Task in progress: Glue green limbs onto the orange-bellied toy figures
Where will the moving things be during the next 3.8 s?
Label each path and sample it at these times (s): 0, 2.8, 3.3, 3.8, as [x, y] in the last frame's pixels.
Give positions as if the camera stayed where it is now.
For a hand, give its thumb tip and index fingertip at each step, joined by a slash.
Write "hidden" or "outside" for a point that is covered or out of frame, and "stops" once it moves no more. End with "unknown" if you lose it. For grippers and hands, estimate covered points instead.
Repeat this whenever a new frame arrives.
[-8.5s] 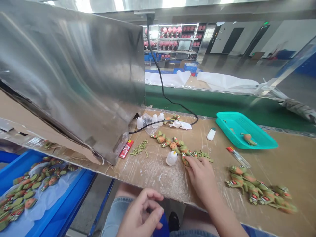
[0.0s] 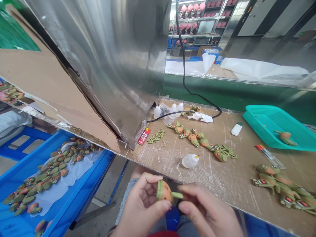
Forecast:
green and orange toy figure: [165, 193] [163, 200] [165, 202] [158, 193]
glue bottle with yellow nozzle: [190, 161] hidden hidden [212, 190]
left hand: [169, 200]/[160, 181] [161, 202]/[160, 184] [162, 200]/[162, 182] [156, 188]/[156, 177]

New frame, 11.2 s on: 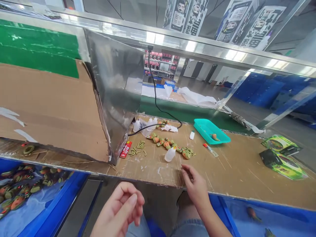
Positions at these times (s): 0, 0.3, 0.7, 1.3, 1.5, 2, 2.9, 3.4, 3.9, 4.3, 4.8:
glue bottle with yellow nozzle: [170, 154] [170, 154] [172, 157] [170, 163] stops
utility knife with red and yellow end: [210, 149] [210, 149] [207, 144] [178, 155] stops
left hand: [142, 187]/[139, 189] [160, 165]/[159, 159] [172, 161]/[174, 151] [172, 166]/[174, 159] stops
right hand: [184, 170]/[181, 166] [194, 151]/[192, 149] [203, 144]/[205, 146] [178, 150]/[179, 159] stops

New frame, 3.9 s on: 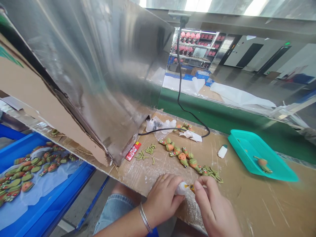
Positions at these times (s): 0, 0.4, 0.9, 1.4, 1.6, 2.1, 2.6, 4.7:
utility knife with red and yellow end: [193, 188] [193, 188] [193, 188] [193, 188] [193, 188] [193, 188] [193, 188] [215, 201]
left hand: [185, 196]/[186, 185] [184, 196]/[185, 185] [184, 195]/[186, 185] [184, 196]/[186, 183] [184, 196]/[186, 184] [185, 196]/[186, 184] [184, 196]/[185, 184] [178, 192]/[181, 178]
right hand: [196, 181]/[197, 190] [197, 182]/[197, 190] [197, 182]/[197, 190] [197, 182]/[196, 190] [197, 182]/[197, 190] [197, 183]/[197, 190] [197, 182]/[197, 190] [211, 197]/[203, 189]

